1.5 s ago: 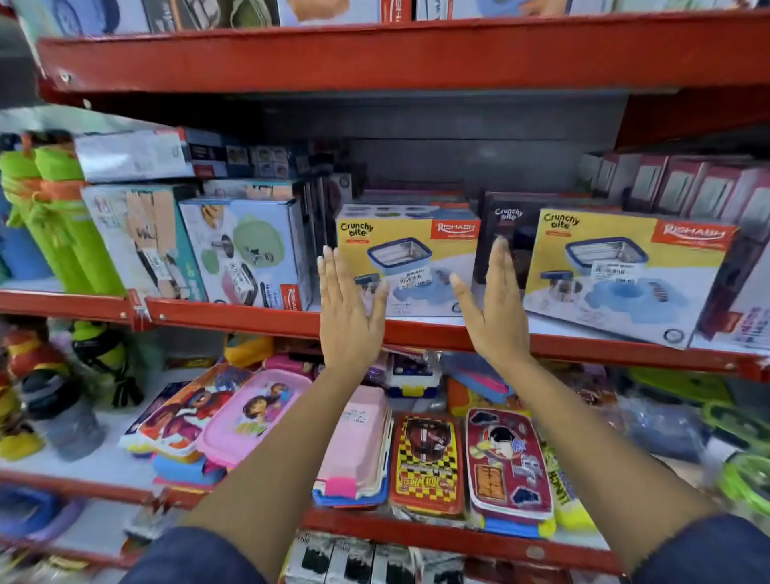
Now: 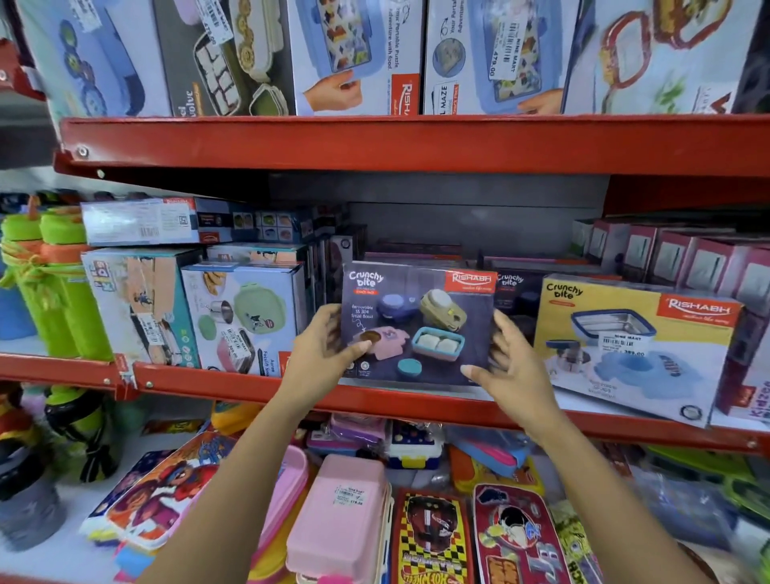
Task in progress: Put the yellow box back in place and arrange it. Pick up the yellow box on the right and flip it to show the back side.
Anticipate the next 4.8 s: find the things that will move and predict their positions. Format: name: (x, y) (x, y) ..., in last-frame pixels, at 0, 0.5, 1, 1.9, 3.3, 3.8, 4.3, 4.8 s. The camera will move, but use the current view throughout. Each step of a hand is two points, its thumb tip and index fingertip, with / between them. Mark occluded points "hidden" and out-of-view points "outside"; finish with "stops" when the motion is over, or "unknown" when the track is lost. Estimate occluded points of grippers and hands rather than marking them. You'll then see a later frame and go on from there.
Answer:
yellow and dark Crunchy Bite lunchbox carton: (417, 325) (406, 327) (406, 325) (406, 325) (406, 325) (406, 325) (406, 325) (404, 334)
yellow and dark Crunchy Bite lunchbox carton: (633, 348) (633, 348) (633, 348) (647, 326) (583, 342) (593, 353) stops
left hand: (367, 345)/(353, 312) (361, 345)/(340, 313) (520, 389)/(498, 338) (576, 305)/(563, 325) (529, 371)/(496, 329) (541, 398)/(492, 341) (389, 355)/(334, 326) (378, 370)/(330, 342)
right hand: (462, 372)/(489, 310) (446, 366)/(473, 315) (568, 370)/(641, 335) (727, 368)/(729, 367) (639, 356)/(637, 345) (637, 384)/(686, 356) (451, 381)/(475, 335) (432, 391)/(477, 337)

